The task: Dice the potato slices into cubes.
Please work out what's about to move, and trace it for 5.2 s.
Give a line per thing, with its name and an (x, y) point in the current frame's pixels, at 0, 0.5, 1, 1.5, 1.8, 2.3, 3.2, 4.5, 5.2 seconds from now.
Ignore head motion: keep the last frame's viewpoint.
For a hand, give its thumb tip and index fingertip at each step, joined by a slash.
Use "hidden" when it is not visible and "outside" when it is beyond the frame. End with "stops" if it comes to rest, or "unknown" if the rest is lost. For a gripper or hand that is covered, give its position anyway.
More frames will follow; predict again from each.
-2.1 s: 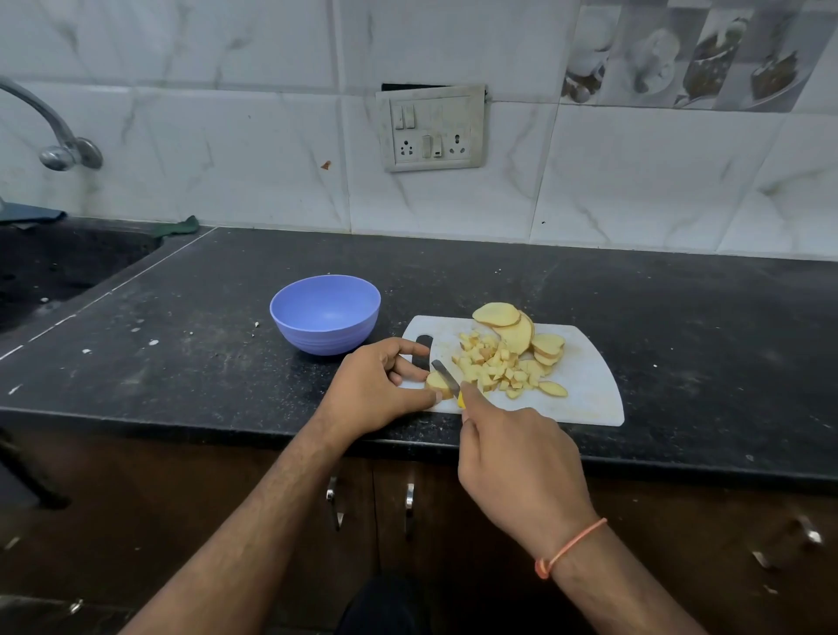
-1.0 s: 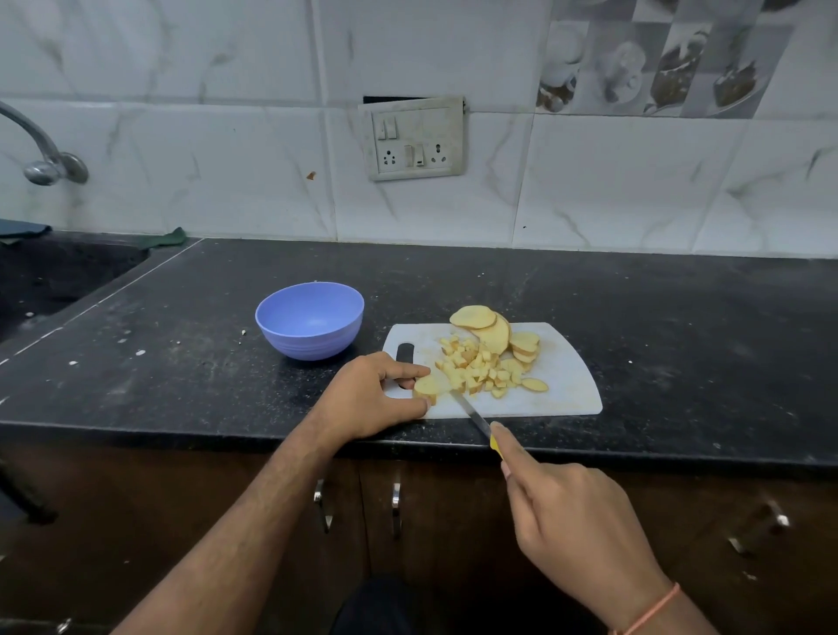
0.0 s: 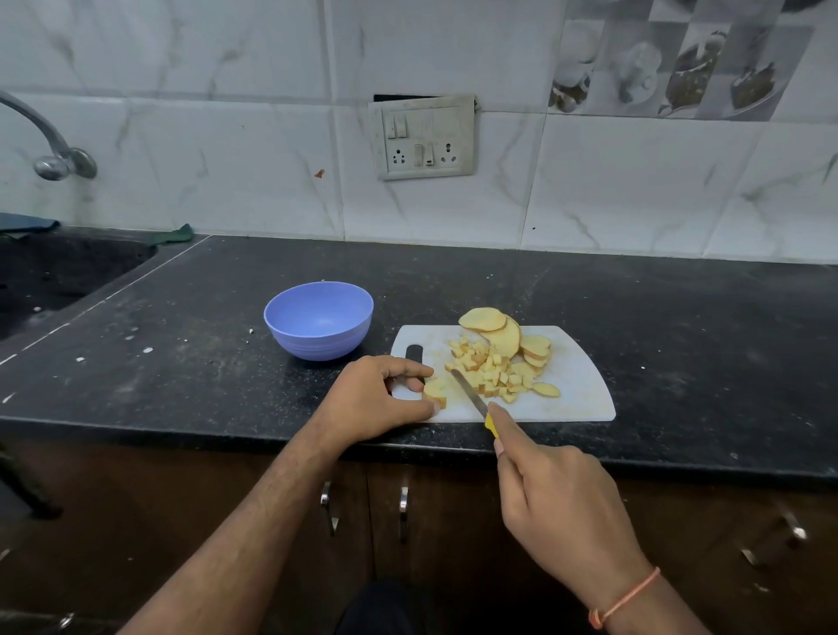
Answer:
yellow-handled knife: (482, 408) (471, 402) (473, 400) (466, 404) (475, 395) (466, 404) (475, 408) (465, 409) (522, 423)
left hand: (436, 404)/(432, 370) (428, 398)/(438, 371) (427, 404)/(425, 385) (425, 401)/(429, 381) (435, 407)/(439, 389) (445, 406)/(434, 387) (448, 411)/(454, 383) (443, 406)/(452, 385) (443, 409)/(453, 390)
right hand: (496, 470)/(488, 416) (488, 440)/(479, 386) (489, 424)/(480, 371) (482, 424)/(476, 372) (486, 417)/(481, 367) (477, 428)/(472, 375) (501, 447)/(482, 401) (498, 462)/(478, 408) (561, 463)/(534, 410)

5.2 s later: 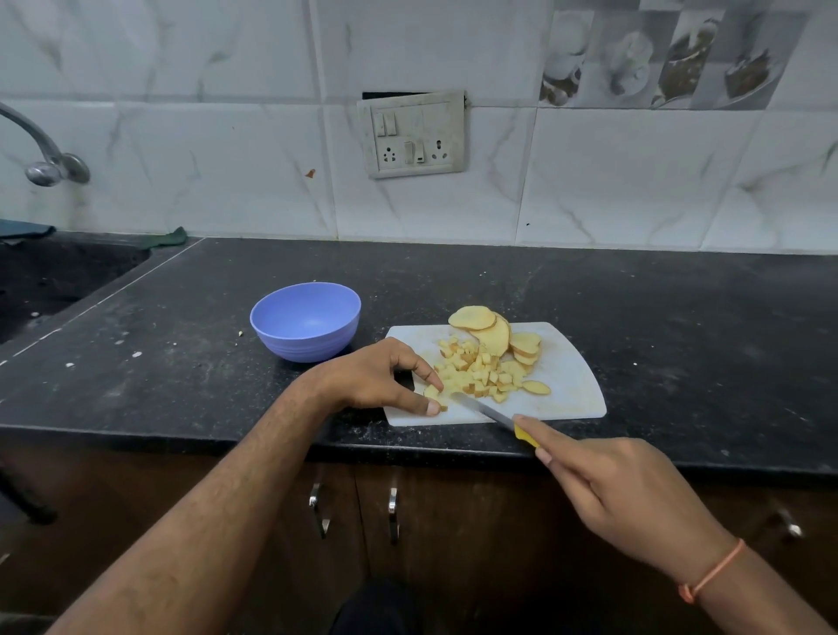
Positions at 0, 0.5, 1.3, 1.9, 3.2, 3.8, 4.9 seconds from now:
yellow-handled knife: (507, 423) (506, 399) (493, 415) (504, 434) (478, 428) stops
left hand: (430, 409)/(441, 390) (431, 412)/(423, 387) (431, 395)/(442, 379) (441, 395)/(453, 375) (421, 414)/(428, 399) (431, 410)/(426, 399) (420, 405)/(420, 396)
right hand: (546, 463)/(519, 410) (538, 434)/(517, 389) (520, 454)/(503, 409) (533, 479)/(514, 428) (499, 474)/(487, 420) (485, 485)/(474, 431) (488, 484)/(476, 423)

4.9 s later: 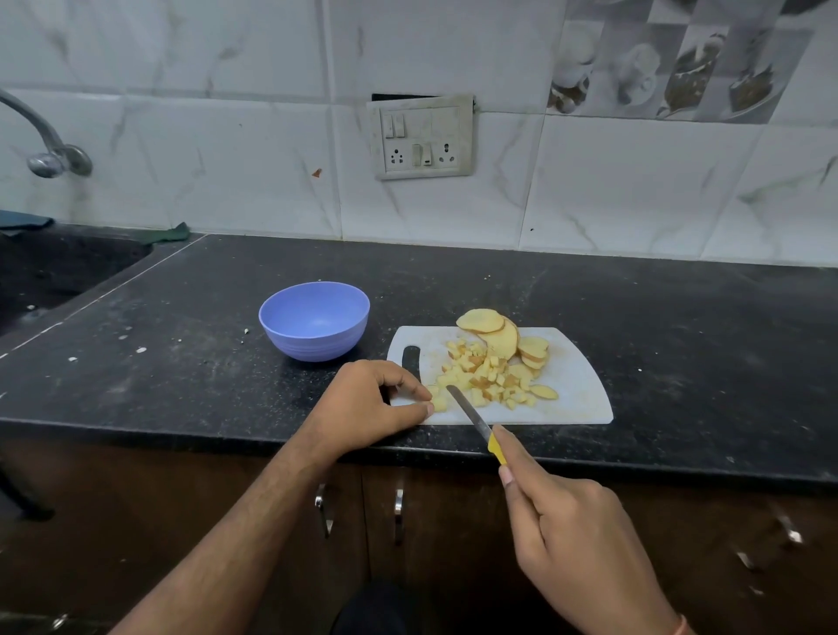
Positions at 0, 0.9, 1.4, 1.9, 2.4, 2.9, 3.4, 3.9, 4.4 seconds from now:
yellow-handled knife: (486, 433) (469, 442) (529, 390) (559, 352) (556, 352) (557, 353) (557, 365) (553, 409) (551, 398)
large oval potato slice: (481, 321) (481, 321) (481, 321) (481, 321) (481, 321) (481, 321) (481, 321) (480, 321) (466, 305)
left hand: (430, 407)/(429, 397) (434, 406)/(430, 400) (432, 405)/(431, 395) (455, 386)/(456, 379) (470, 400)/(467, 316) (484, 382)/(479, 315) (475, 329)/(484, 291) (480, 335)/(488, 301) (470, 311)/(465, 307)
right hand: (502, 487)/(489, 426) (500, 521)/(480, 443) (554, 417)/(540, 382) (585, 356)/(577, 346) (585, 356)/(575, 346) (586, 355)/(577, 345) (585, 371)/(573, 361) (575, 398)/(573, 394) (577, 387)/(571, 386)

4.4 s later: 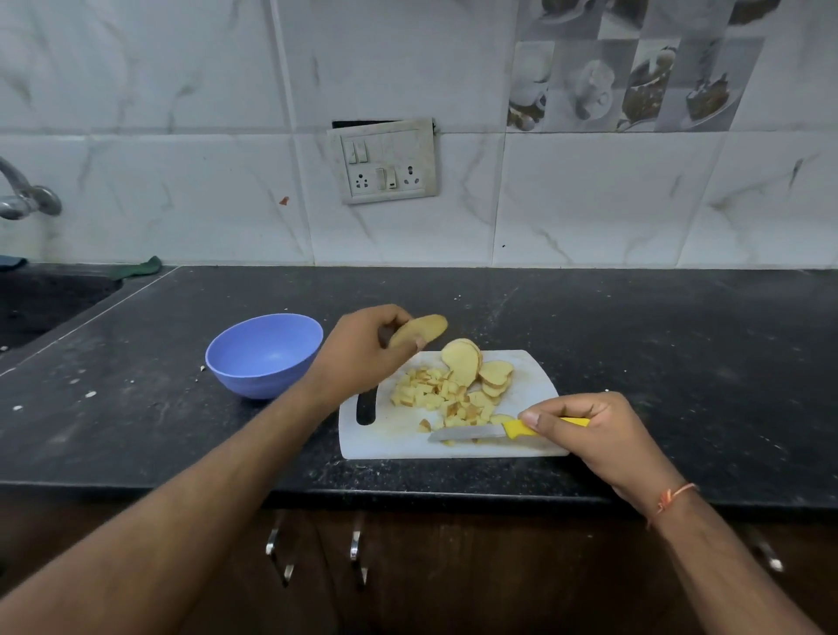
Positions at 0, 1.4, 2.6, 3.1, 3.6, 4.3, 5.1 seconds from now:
yellow-handled knife: (503, 429) (435, 432) (385, 440) (410, 488) (401, 435) (399, 474) (374, 438)
large oval potato slice: (419, 333) (380, 427) (380, 426) (384, 426) stops
left hand: (421, 339)/(416, 336) (393, 453)/(375, 383) (387, 446)/(374, 397) (388, 448)/(368, 392) (387, 444)/(372, 403) (380, 437)/(372, 401) (374, 435)/(366, 394)
right hand: (529, 417)/(524, 416) (458, 452)/(461, 432) (390, 466)/(391, 413) (418, 510)/(416, 439) (402, 448)/(402, 420) (409, 502)/(406, 435) (379, 455)/(382, 406)

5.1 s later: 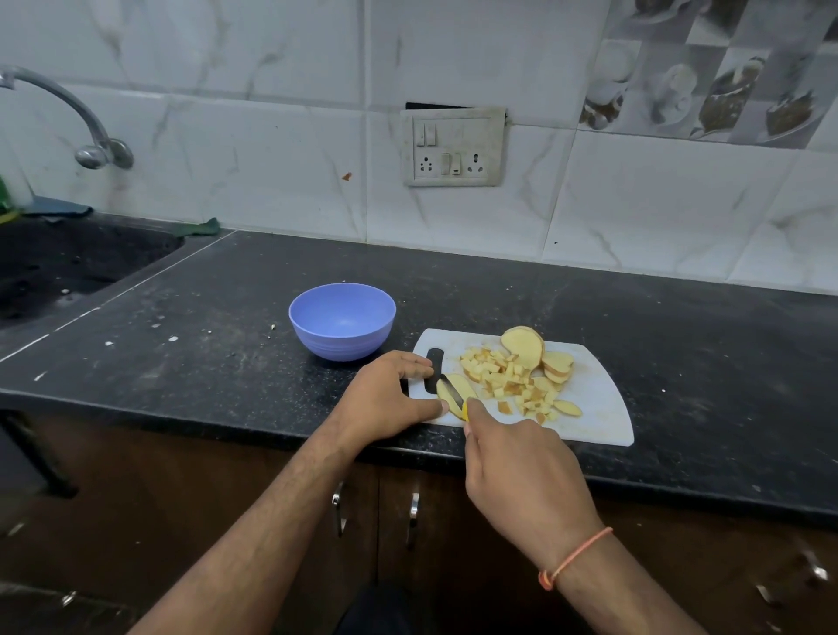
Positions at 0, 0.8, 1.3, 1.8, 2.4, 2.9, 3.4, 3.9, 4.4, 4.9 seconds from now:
yellow-handled knife: (460, 405) (520, 442) (524, 426) (526, 424) (523, 431) (502, 408) (482, 411) (499, 420) (474, 408) (495, 422)
left hand: (444, 405)/(434, 367) (451, 402)/(433, 354) (469, 403)/(449, 365) (460, 397)/(446, 370) (464, 396)/(454, 365) (460, 404)/(450, 374) (456, 400)/(452, 381) (452, 404)/(447, 370) (443, 405)/(444, 386) (446, 408)/(438, 379)
right hand: (467, 419)/(466, 377) (531, 491)/(523, 443) (543, 458)/(531, 406) (545, 452)/(535, 401) (542, 453)/(532, 401) (513, 431)/(509, 379) (489, 455)/(486, 392) (506, 472)/(503, 426) (482, 439)/(481, 384) (506, 475)/(497, 431)

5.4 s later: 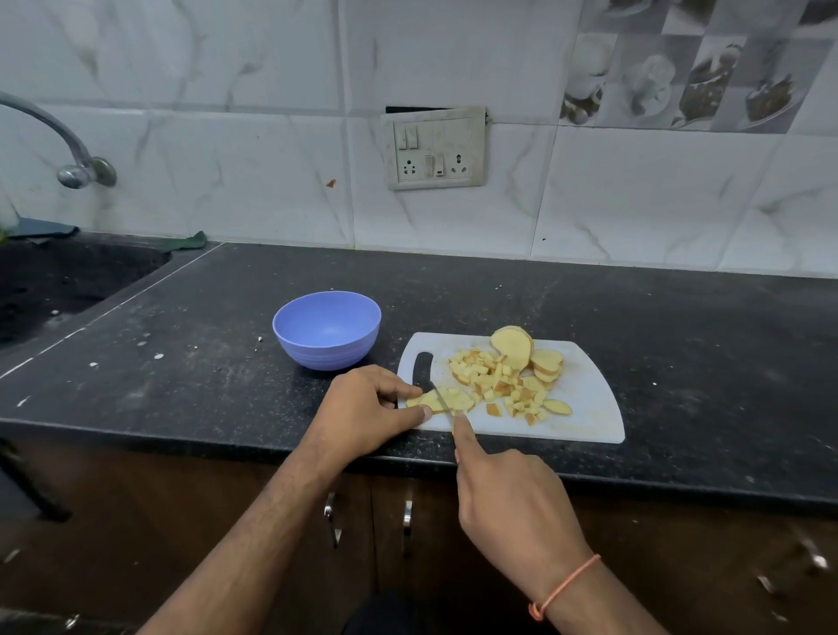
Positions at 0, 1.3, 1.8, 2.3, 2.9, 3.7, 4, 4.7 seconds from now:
yellow-handled knife: (448, 411) (446, 426) (465, 431) (435, 425) (448, 429) (433, 426) (442, 431) (548, 365)
left hand: (427, 410)/(422, 390) (426, 412)/(418, 396) (416, 416)/(413, 394) (415, 411)/(410, 399) (412, 414)/(408, 395) (412, 417)/(399, 363) (410, 418)/(395, 364) (428, 399)/(428, 375)
right hand: (459, 452)/(456, 389) (457, 466)/(451, 402) (476, 480)/(465, 426) (449, 464)/(441, 400) (465, 480)/(450, 421) (442, 471)/(436, 408) (462, 472)/(450, 407) (582, 380)/(566, 358)

